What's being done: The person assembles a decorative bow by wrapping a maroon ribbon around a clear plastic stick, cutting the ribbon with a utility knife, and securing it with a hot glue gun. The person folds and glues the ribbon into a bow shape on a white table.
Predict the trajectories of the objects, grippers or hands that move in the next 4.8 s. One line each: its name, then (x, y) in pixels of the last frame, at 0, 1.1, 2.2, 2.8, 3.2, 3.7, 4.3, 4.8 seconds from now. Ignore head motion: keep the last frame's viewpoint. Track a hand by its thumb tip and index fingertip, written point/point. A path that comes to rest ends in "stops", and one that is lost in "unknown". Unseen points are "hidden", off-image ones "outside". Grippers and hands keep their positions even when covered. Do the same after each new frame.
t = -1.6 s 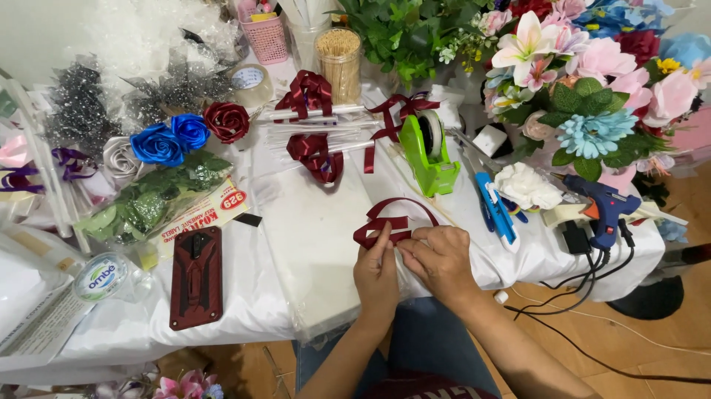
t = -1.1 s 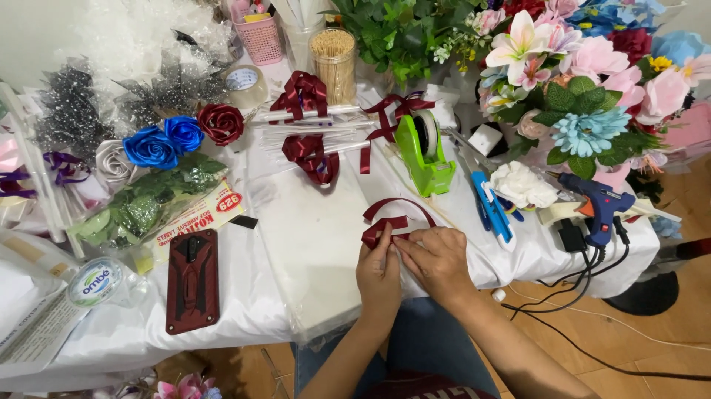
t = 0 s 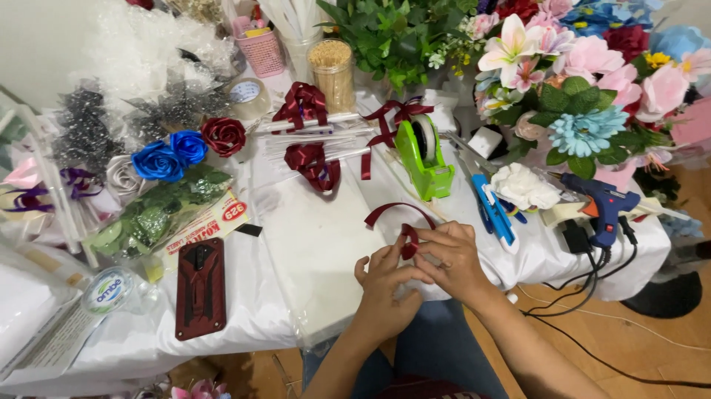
short maroon ribbon piece: (409, 241) (391, 282) (349, 281) (371, 294) (375, 294) (350, 251) (366, 261) (302, 271)
left hand: (414, 295)/(431, 288) (380, 281)/(382, 269) (347, 303)/(340, 305) (369, 308)/(361, 311) (370, 302)/(363, 307) (359, 287)/(350, 291) (369, 281)/(361, 287) (317, 281)/(306, 288)
right hand: (411, 254)/(415, 252) (397, 301)/(399, 301) (369, 289)/(367, 288) (380, 291)/(373, 285) (373, 296)/(372, 287) (382, 255)/(379, 258) (375, 277)/(377, 276) (394, 265)/(389, 259)

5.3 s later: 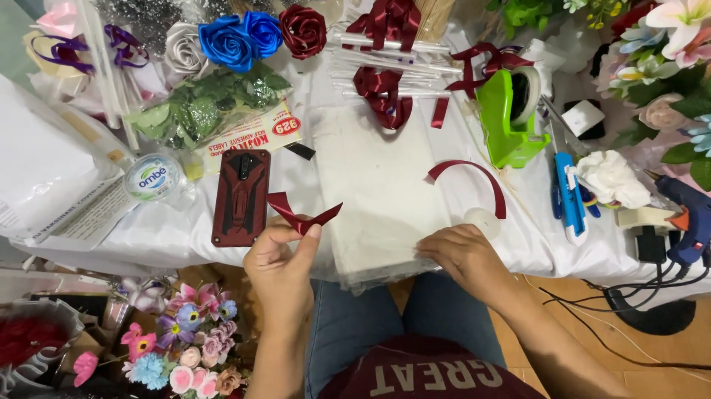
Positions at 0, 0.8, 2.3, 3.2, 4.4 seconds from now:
short maroon ribbon piece: (301, 222) (284, 238) (217, 266) (366, 154) (368, 116)
clear plastic sleeve: (378, 199) (381, 204) (426, 248) (396, 210) (390, 205)
left hand: (317, 230)/(308, 236) (298, 245)/(288, 256) (238, 270)/(224, 283) (375, 161)/(370, 163) (363, 145)/(354, 137)
right hand: (427, 252)/(418, 249) (408, 265)/(405, 258) (466, 140)/(446, 135) (395, 142)/(391, 136) (388, 138)/(389, 139)

